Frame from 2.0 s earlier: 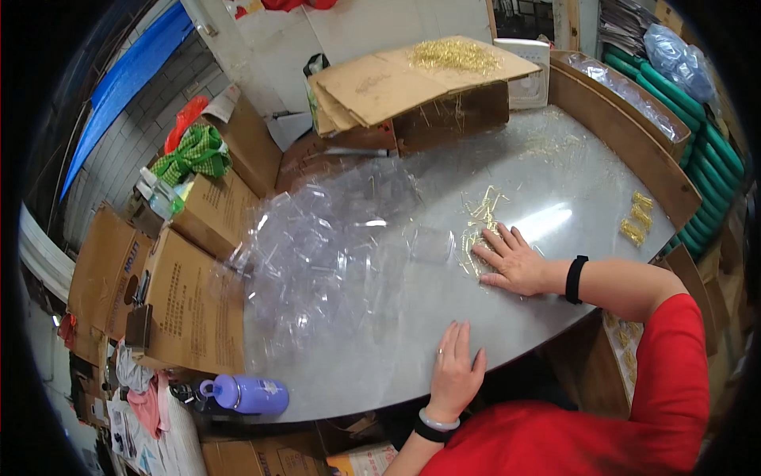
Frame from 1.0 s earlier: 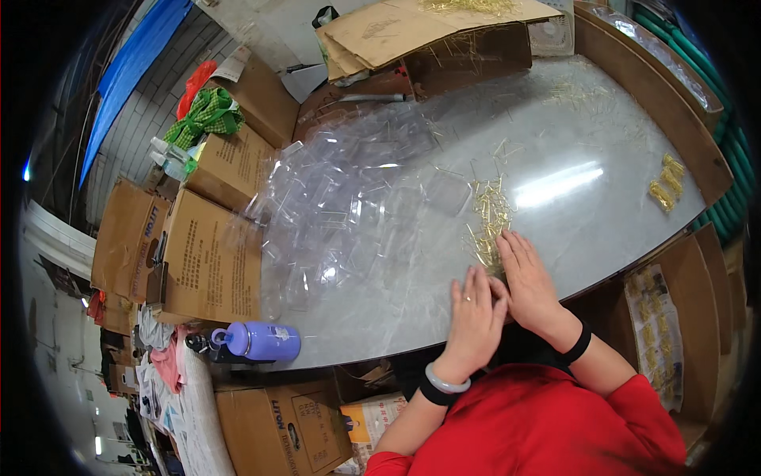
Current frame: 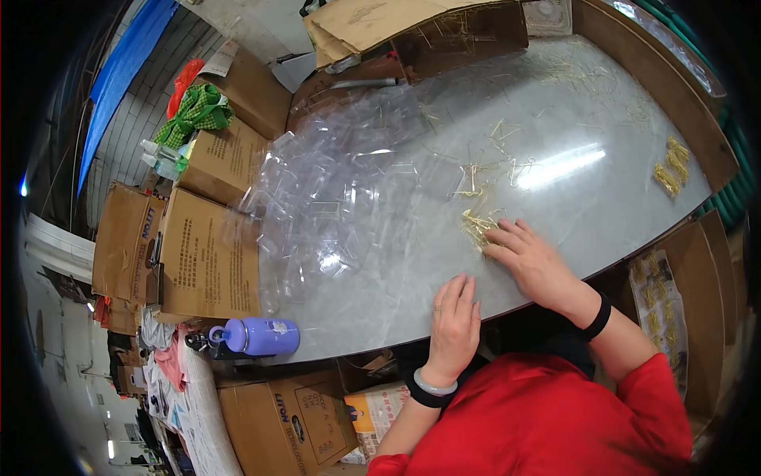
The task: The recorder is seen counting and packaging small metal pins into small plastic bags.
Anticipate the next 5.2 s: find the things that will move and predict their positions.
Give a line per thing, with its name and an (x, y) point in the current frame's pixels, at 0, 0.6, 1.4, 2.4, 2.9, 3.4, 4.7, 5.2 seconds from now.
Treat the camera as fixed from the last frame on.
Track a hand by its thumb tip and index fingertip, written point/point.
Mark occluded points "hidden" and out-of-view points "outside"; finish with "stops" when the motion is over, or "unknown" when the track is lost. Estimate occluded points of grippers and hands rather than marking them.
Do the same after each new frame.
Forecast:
bunch of gold metal pins: (480, 231) (465, 254) (471, 285) (479, 289) (496, 272) (487, 281) (462, 297) (470, 290)
left hand: (474, 304)/(470, 278) (474, 303)/(440, 268) (477, 300)/(440, 254) (481, 301)/(457, 259) (497, 299)/(482, 259) (485, 298)/(468, 257) (455, 324)/(426, 288) (468, 310)/(461, 274)
right hand: (512, 256)/(495, 239) (498, 282)/(478, 264) (502, 287)/(480, 269) (497, 300)/(480, 272) (527, 272)/(515, 257) (509, 277)/(497, 236) (481, 313)/(465, 279) (485, 305)/(474, 278)

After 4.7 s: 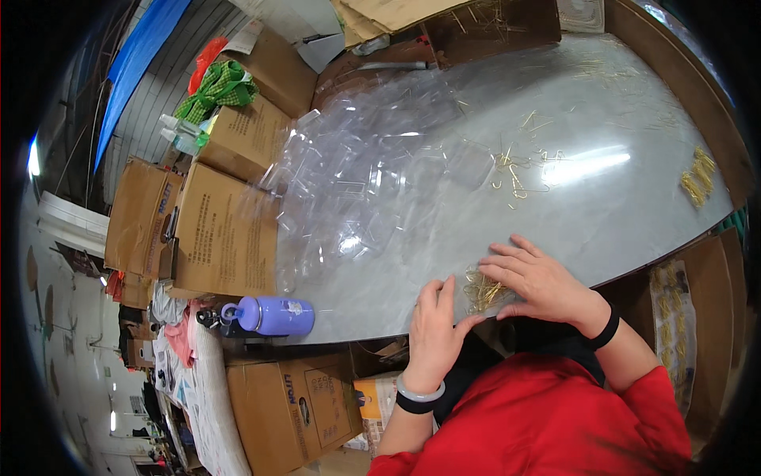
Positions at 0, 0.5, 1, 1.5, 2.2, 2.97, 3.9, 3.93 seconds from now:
bunch of gold metal pins: (484, 289) (493, 283) (493, 278) (514, 274) (517, 277) (499, 283) (490, 282) (492, 280)
left hand: (474, 316)/(448, 277) (489, 304)/(485, 265) (477, 288)/(469, 274) (500, 302)/(500, 252) (515, 288)/(500, 248) (494, 290)/(479, 243) (485, 301)/(471, 278) (489, 299)/(476, 275)
right hand: (502, 307)/(489, 271) (506, 299)/(497, 271) (507, 297)/(500, 271) (513, 295)/(506, 254) (541, 289)/(532, 237) (514, 294)/(498, 261) (521, 290)/(503, 272) (523, 289)/(505, 270)

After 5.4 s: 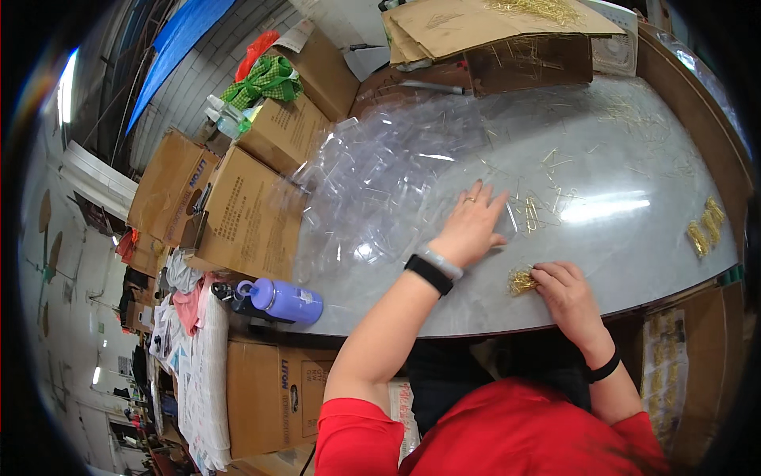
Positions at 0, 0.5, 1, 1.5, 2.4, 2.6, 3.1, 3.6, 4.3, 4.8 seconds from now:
bunch of gold metal pins: (522, 281) (533, 277) (540, 278) (540, 278) (540, 278) (540, 278) (532, 275) (528, 280) (508, 298) (487, 358)
clear plastic box base: (499, 218) (477, 254) (500, 338) (492, 378) (457, 367) (434, 346) (491, 289) (489, 294) (499, 366) (488, 356)
clear plastic box lid: (499, 215) (479, 252) (502, 334) (495, 372) (575, 338) (642, 247) (634, 237) stops
left hand: (499, 234)/(502, 194) (483, 248)/(483, 228) (491, 348)/(492, 307) (496, 401)/(495, 379) (434, 363)/(448, 366) (429, 322)/(442, 322) (479, 271)/(492, 278) (480, 280)/(494, 285) (488, 373)/(482, 351) (492, 370)/(499, 339)
right hand: (541, 288)/(537, 272) (545, 292)/(548, 269) (515, 334)/(508, 333) (503, 377)/(494, 368) (578, 354)/(576, 359) (643, 265)/(645, 253) (554, 285)/(545, 263) (547, 293)/(541, 271) (539, 306)/(523, 293) (517, 366)/(500, 353)

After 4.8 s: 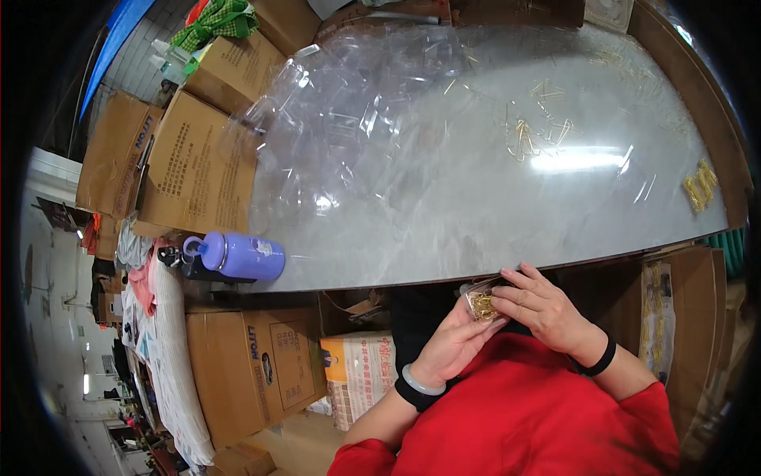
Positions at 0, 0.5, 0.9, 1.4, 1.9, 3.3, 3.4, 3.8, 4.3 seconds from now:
bunch of gold metal pins: (483, 306) (492, 261) (514, 230) (522, 230) (521, 227) (517, 230) (511, 227) (508, 237) (516, 229)
clear plastic box base: (483, 303) (491, 259) (512, 234) (519, 236) (520, 235) (517, 237) (510, 232) (508, 239) (518, 236)
left hand: (488, 319)/(491, 283) (489, 280)/(459, 227) (504, 254)/(484, 201) (514, 263)/(505, 216) (517, 261)/(505, 216) (516, 259)/(503, 216) (515, 260)/(502, 218) stops
right hand: (515, 313)/(497, 299) (515, 275)/(503, 256) (520, 251)/(520, 211) (544, 242)/(544, 219) (542, 233)/(541, 224) (534, 240)/(538, 219) (515, 266)/(524, 222) (512, 259)/(509, 219) (529, 250)/(527, 204)

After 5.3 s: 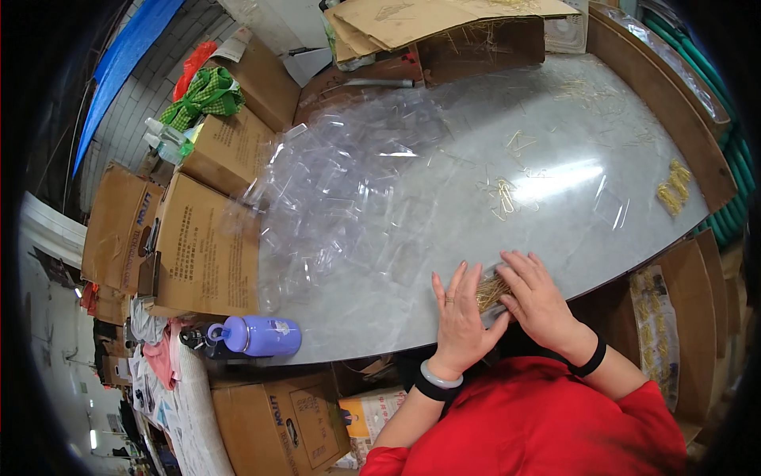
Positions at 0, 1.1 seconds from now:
right hand: (499, 308)/(499, 266) (578, 235)/(591, 202)

